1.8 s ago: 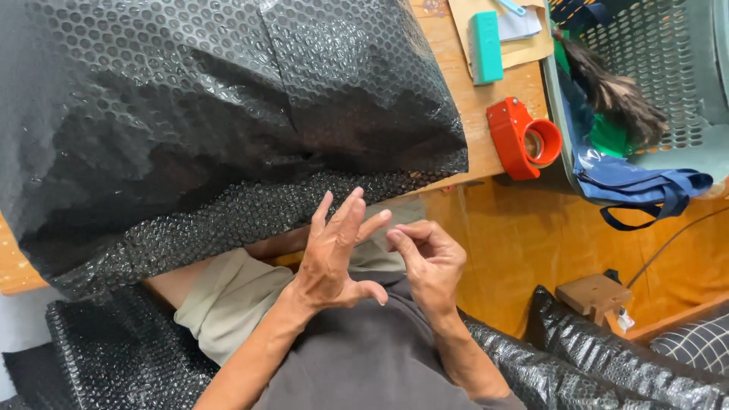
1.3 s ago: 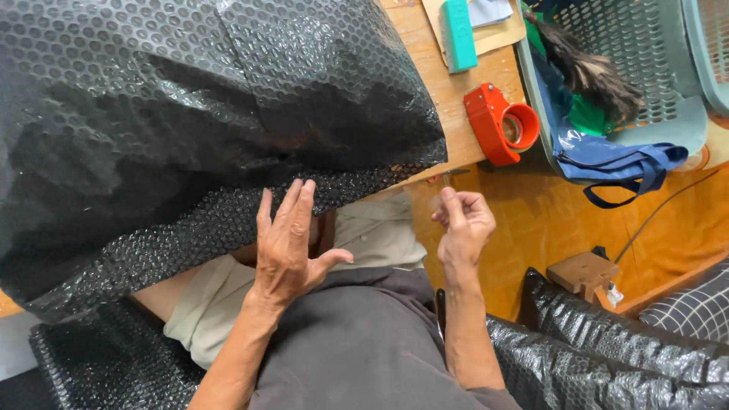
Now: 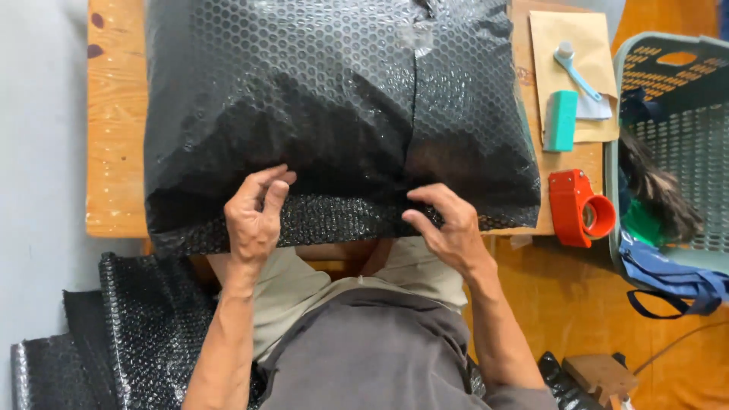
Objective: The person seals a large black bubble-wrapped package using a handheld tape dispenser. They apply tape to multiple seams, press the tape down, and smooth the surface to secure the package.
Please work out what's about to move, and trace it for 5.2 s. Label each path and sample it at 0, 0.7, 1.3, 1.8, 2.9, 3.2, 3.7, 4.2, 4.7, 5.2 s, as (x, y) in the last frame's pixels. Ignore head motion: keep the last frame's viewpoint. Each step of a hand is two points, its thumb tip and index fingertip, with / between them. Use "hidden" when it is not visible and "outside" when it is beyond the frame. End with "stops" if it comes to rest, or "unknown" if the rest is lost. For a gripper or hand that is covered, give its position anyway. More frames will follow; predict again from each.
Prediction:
large black bubble-wrapped package: (336, 97) (336, 79) (327, 80) (338, 87) (340, 79) (345, 89) (348, 83) (350, 85) (350, 80) (345, 90)
left hand: (283, 181)/(286, 169) (242, 179)/(268, 185) (206, 178)/(241, 191) (201, 176)/(228, 187) (186, 199)/(196, 191) (188, 248)/(137, 258) (196, 232)/(181, 238) (198, 235)/(171, 237) (195, 192)/(166, 182) (188, 200)/(178, 197)
right hand: (403, 212)/(406, 195) (475, 164)/(423, 176) (495, 180)/(479, 183) (480, 182)/(484, 190) (514, 174)/(501, 163) (390, 205)/(377, 209) (208, 207)/(185, 188) (213, 212)/(188, 183) (221, 202)/(198, 183) (234, 203)/(225, 186)

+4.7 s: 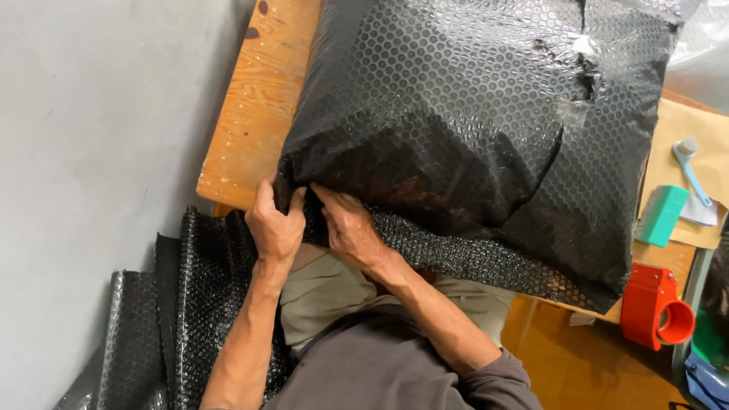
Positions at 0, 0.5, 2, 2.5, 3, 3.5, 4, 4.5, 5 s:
large black bubble-wrapped package: (473, 125) (461, 131) (461, 130) (462, 126) (453, 121) (452, 120) (444, 117) (466, 143) (457, 139)
left hand: (300, 189)/(281, 174) (289, 192)/(283, 188) (586, 286)/(585, 262) (594, 264)/(571, 264) (571, 256)/(550, 259) (566, 250)/(545, 254) (569, 258)/(551, 258) (471, 254)/(478, 248) (474, 235)/(476, 220)
right hand: (324, 207)/(312, 185) (335, 210)/(330, 192) (584, 293)/(607, 297) (605, 291)/(621, 288) (606, 277)/(606, 279) (593, 294)/(585, 295) (592, 318)/(629, 330) (435, 290)/(450, 277) (439, 274)/(442, 279)

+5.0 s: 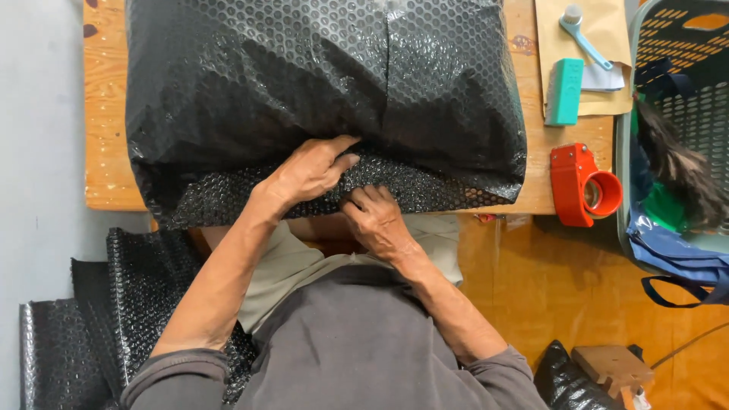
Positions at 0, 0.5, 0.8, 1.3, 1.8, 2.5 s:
large black bubble-wrapped package: (321, 66) (319, 62) (319, 63) (318, 63) (317, 62) (316, 52)
left hand: (356, 155)/(362, 142) (359, 163)/(347, 170) (350, 125)/(349, 122) (342, 168)/(333, 147) (334, 153)/(327, 158) (340, 152)/(328, 158)
right hand: (343, 207)/(349, 212) (350, 194)/(347, 197) (347, 189)/(346, 195) (342, 157)/(345, 166) (389, 165)/(393, 152) (400, 140)/(394, 145)

